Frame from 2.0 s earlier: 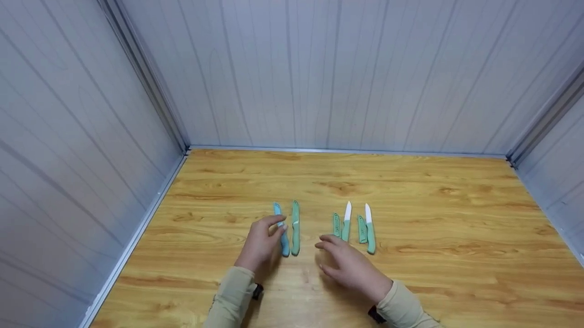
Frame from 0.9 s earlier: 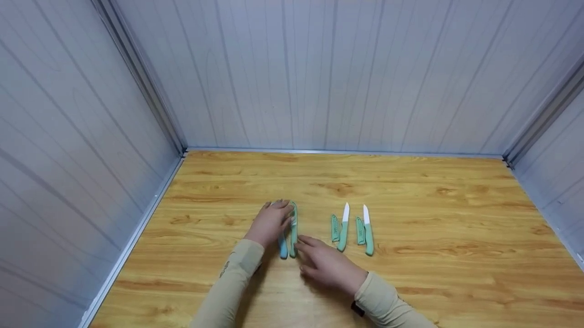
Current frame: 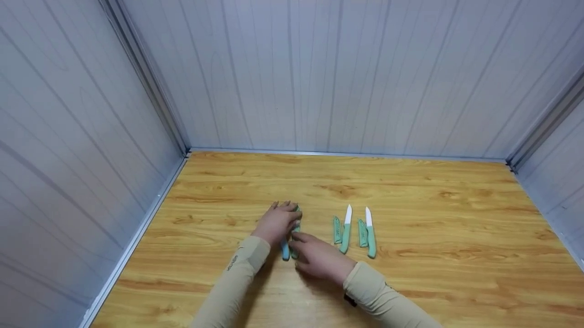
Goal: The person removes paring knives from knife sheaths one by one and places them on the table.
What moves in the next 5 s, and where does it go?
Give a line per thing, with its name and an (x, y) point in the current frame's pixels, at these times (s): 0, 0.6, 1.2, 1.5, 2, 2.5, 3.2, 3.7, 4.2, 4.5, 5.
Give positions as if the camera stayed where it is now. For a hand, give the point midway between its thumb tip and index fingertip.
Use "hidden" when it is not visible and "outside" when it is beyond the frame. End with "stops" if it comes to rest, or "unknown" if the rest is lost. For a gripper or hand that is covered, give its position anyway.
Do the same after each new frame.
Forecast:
green-handled paring knife with white blade: (297, 231) (299, 230) (299, 231) (302, 229) (304, 228) (309, 228) (313, 235) (322, 238) (330, 241) (336, 243) (340, 245)
green plastic knife sheath: (298, 213) (298, 213) (296, 212) (297, 213) (299, 213) (302, 213) hidden hidden hidden hidden (325, 243)
left hand: (298, 217) (300, 221) (300, 222) (298, 221) (301, 223) (306, 222) (303, 230) (306, 231) (320, 237) (326, 240) (331, 242)
right hand: (288, 251) (292, 249) (290, 244) (291, 242) (299, 240) (305, 238) (316, 245) (326, 252) (336, 264) (339, 265) (342, 261)

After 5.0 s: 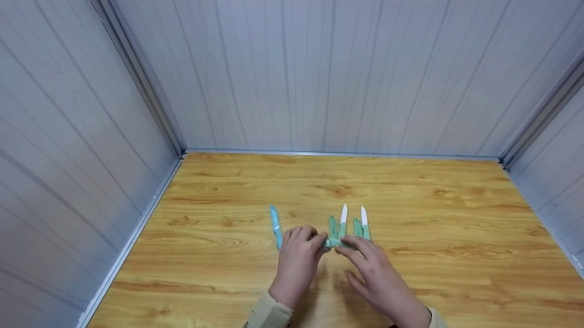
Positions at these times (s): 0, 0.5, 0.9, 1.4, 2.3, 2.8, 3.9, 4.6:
green-handled paring knife with white blade: (335, 243) (341, 249) (346, 251) (347, 251) (349, 251) stops
green plastic knife sheath: (320, 242) (327, 248) (330, 250) stops
left hand: (326, 241) (335, 248) (341, 248) (341, 247) (339, 250) stops
right hand: (337, 259) (342, 257) (349, 253) (352, 251) (355, 252) stops

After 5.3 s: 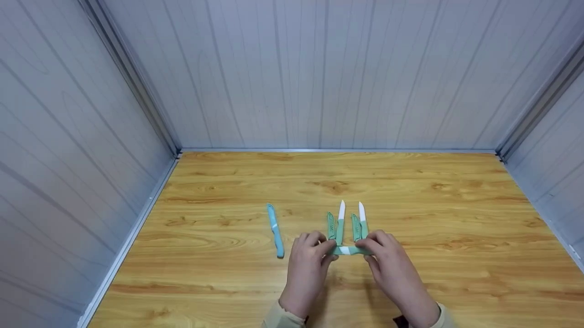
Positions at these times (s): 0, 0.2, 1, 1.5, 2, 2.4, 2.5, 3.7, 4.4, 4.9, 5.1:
green-handled paring knife with white blade: (350, 250) (352, 250) (354, 250) (356, 250) (357, 250) (358, 250) (358, 250) (358, 249) (361, 249) stops

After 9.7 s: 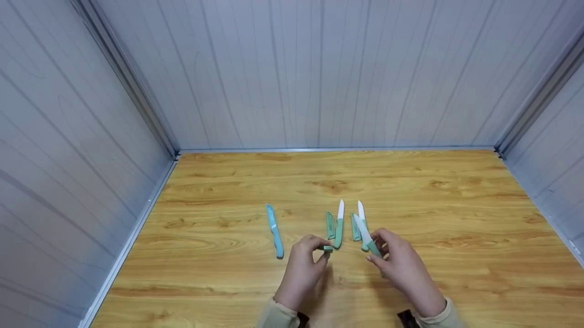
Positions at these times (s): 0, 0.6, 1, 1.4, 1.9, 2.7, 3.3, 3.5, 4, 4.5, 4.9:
green-handled paring knife with white blade: (370, 243) (369, 244) (367, 245) (365, 245) (368, 244) (390, 240) (396, 233) (396, 229) stops
green plastic knife sheath: (327, 249) (329, 249) (331, 252) (332, 251) (337, 251) (357, 239) (371, 230) (375, 227) (379, 226) stops
left hand: (329, 248) (329, 246) (329, 244) (330, 245) (334, 245) (353, 234) (366, 225) (371, 223) (375, 221) stops
right hand: (364, 248) (361, 248) (359, 248) (359, 248) (364, 247) (387, 242) (393, 234) (393, 229) (393, 228) stops

